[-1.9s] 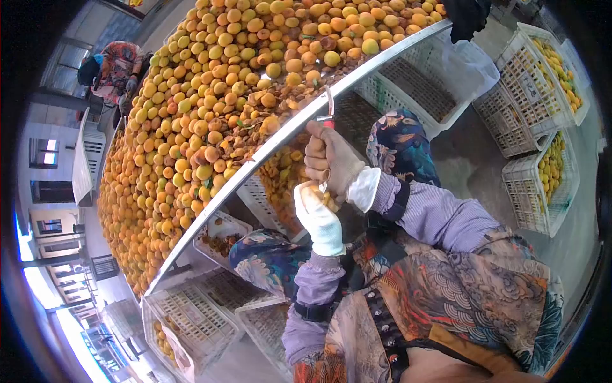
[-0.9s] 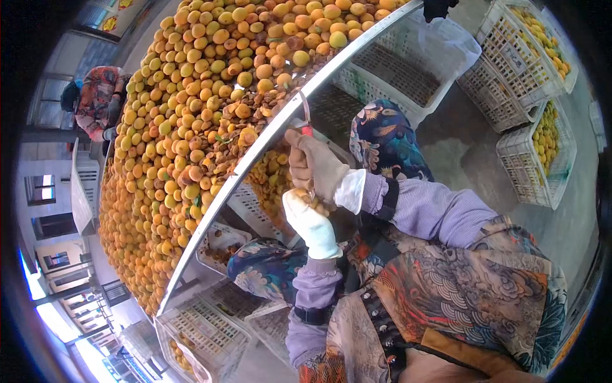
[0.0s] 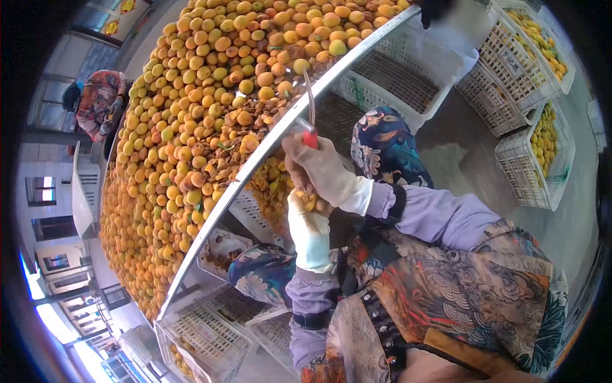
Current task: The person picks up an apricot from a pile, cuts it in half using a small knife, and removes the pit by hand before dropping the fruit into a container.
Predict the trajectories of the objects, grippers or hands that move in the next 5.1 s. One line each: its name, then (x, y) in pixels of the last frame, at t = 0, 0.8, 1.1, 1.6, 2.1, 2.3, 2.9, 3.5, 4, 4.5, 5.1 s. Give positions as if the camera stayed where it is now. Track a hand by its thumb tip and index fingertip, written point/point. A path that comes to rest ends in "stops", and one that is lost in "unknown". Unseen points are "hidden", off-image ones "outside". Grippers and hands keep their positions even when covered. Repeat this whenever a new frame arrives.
small red-handled pitting knife: (310, 138) (318, 134) (290, 147) (289, 147) (297, 136) (287, 135) (265, 142) (263, 99) (294, 71) (296, 75) (314, 70)
orange apricot: (306, 199) (319, 198) (317, 200) (319, 205) (322, 198) (321, 196) (328, 198) (295, 176) hidden hidden hidden
left hand: (290, 198)/(305, 184) (307, 191)/(322, 189) (297, 192)/(316, 187) (298, 196)/(319, 196) (318, 190)/(322, 181) (320, 186)/(322, 178) (317, 187)/(336, 201) (272, 174)/(292, 167) (205, 143)/(206, 147) (201, 135)/(201, 135) (228, 112)/(218, 105)
right hand: (287, 140)/(293, 160) (300, 133)/(302, 151) (271, 155)/(276, 161) (267, 159)/(277, 175) (276, 142)/(287, 158) (268, 150)/(281, 163) (254, 156)/(275, 177) (250, 100)/(257, 120) (282, 69)/(279, 85) (281, 75)/(282, 93) (300, 75)/(300, 85)

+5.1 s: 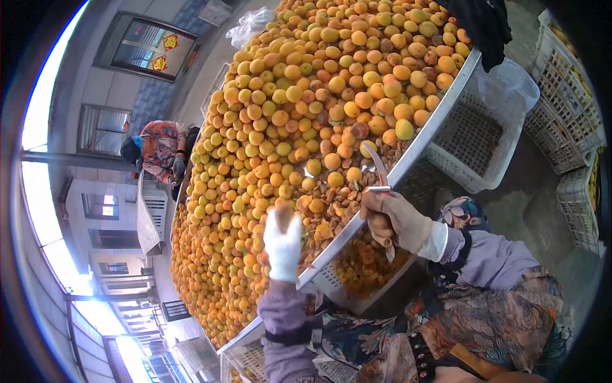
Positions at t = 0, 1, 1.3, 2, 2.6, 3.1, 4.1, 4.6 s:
small red-handled pitting knife: (383, 193) (386, 186) (374, 201) (357, 309) (370, 300) (367, 302) (370, 302) (373, 297)
yellow-orange apricot: hidden (290, 152) (302, 237) (325, 307) (336, 308) (339, 304) (351, 297) (356, 292)
left hand: (299, 217)/(288, 207) (288, 156)/(280, 143) (293, 244)/(294, 228) (325, 318)/(318, 294) (328, 317)/(328, 294) (344, 312)/(332, 292) (346, 301)/(354, 288) (343, 294)/(361, 284)
right hand: (370, 198)/(370, 215) (372, 190)/(373, 202) (359, 206)/(362, 219) (347, 324)/(358, 314) (359, 313)/(367, 305) (355, 315)/(368, 312) (360, 314)/(369, 312) (362, 308)/(370, 303)

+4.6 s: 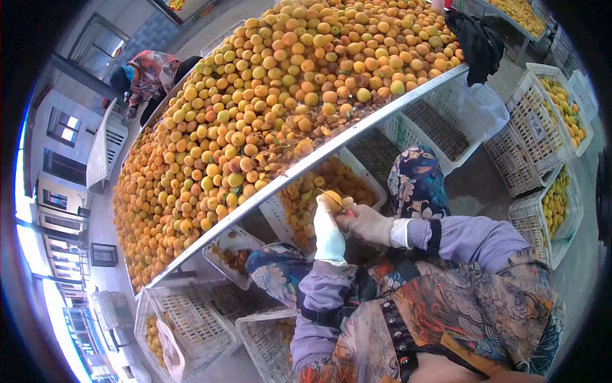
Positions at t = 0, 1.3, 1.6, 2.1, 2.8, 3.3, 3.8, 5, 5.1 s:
small red-handled pitting knife: (347, 211) (341, 208) (341, 210) (340, 181) (335, 177) (350, 154) (352, 171) (378, 110) (380, 112)
yellow-orange apricot: (331, 201) (328, 199) (323, 198) (331, 201) (313, 212) (339, 226) (352, 224) hidden hidden
left hand: (319, 197)/(337, 195) (319, 194)/(334, 194) (310, 200)/(328, 194) (338, 201)/(325, 190) (288, 209)/(319, 200) (309, 212)/(350, 218) (330, 206)/(357, 209) (287, 148)/(300, 153) (279, 136)/(290, 144)
right hand: (335, 218)/(340, 222) (332, 215)/(342, 227) (330, 217)/(339, 229) (328, 182)/(331, 190) (325, 176)/(328, 180) (339, 157)/(339, 185) (333, 189)/(338, 200) (367, 105)/(366, 116) (371, 109)/(366, 114)

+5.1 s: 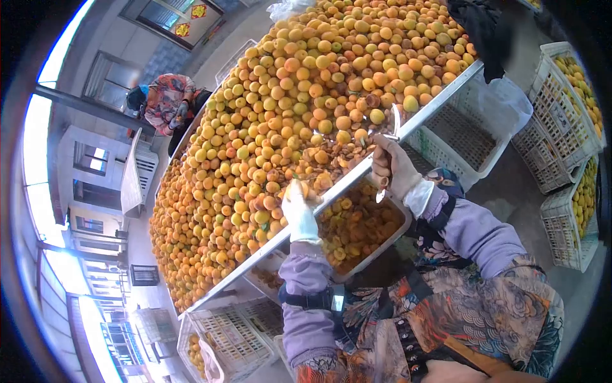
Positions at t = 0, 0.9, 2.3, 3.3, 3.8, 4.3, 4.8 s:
small red-handled pitting knife: (391, 142) (379, 153) (366, 170) (353, 217) (361, 209) (372, 204) (362, 209)
brown rotten apricot: hidden hidden (259, 203) (312, 222) (314, 231) (247, 290) hidden
left hand: (292, 182)/(305, 186) (318, 187)/(310, 175) (266, 204)/(254, 194) (302, 233)/(308, 213) (297, 240)/(321, 225) (237, 292)/(243, 287) (253, 237)/(241, 230)
right hand: (381, 139)/(376, 147) (367, 152)/(371, 169) (354, 173)/(357, 183) (342, 225)/(347, 228) (351, 215)/(353, 225) (360, 193)/(360, 209) (351, 216)/(356, 218)

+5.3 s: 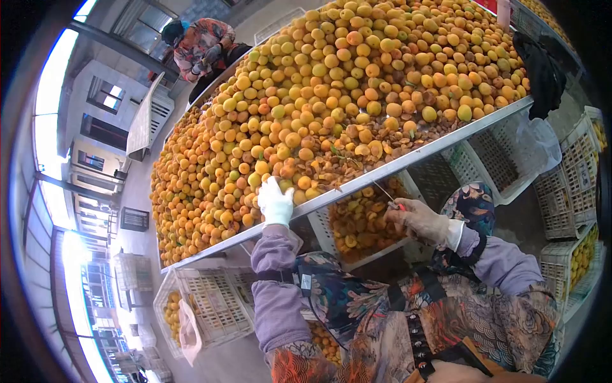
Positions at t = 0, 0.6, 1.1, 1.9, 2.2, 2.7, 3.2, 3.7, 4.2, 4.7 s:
small red-handled pitting knife: (399, 206) (396, 220) (408, 224) (415, 226) hidden hidden hidden (417, 222) (387, 228) (368, 231)
yellow apricot: (274, 185) (350, 212) (378, 214) (418, 214) hidden hidden hidden (405, 200) (371, 211) (354, 218)
left hand: (290, 189)/(275, 178) (350, 222)/(346, 199) (377, 223)/(373, 200) (412, 216)/(417, 200) (444, 215)/(445, 193) unknown
right hand: (389, 212)/(389, 215) (390, 224)/(387, 238) (401, 230)/(400, 241) (407, 233)/(403, 237) (433, 229)/(429, 233) unknown

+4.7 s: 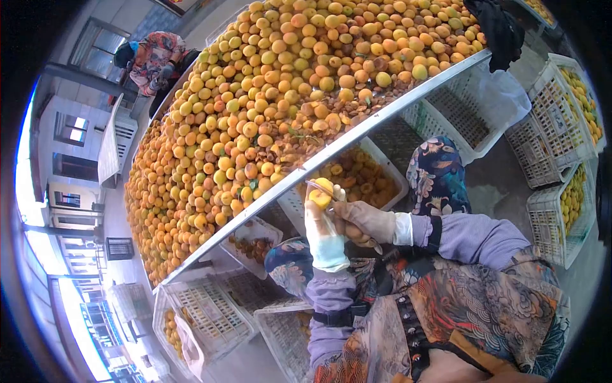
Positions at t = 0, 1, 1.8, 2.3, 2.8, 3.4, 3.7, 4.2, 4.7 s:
small red-handled pitting knife: (338, 202) (380, 140) (365, 141) (365, 142) (375, 132) (354, 200) (360, 175) (391, 131) (396, 131)
yellow apricot: (319, 191) (339, 211) (350, 203) (340, 200) (357, 202) (368, 215) (372, 220) (358, 181) (368, 188)
left hand: (305, 205)/(317, 184) (321, 217)/(329, 196) (326, 200)/(345, 183) (315, 190)/(332, 180) (332, 188)/(360, 183) (355, 204)/(355, 193) (348, 198)/(365, 193) (350, 183)/(351, 166) (373, 195)/(357, 173)
right hand: (338, 203)/(345, 229) (365, 147)/(357, 172) (347, 144)/(345, 163) (349, 144)/(348, 161) (357, 135)/(354, 154) (344, 217)/(344, 209) (345, 192)/(343, 187) (372, 130)/(370, 149) (378, 124)/(373, 143)

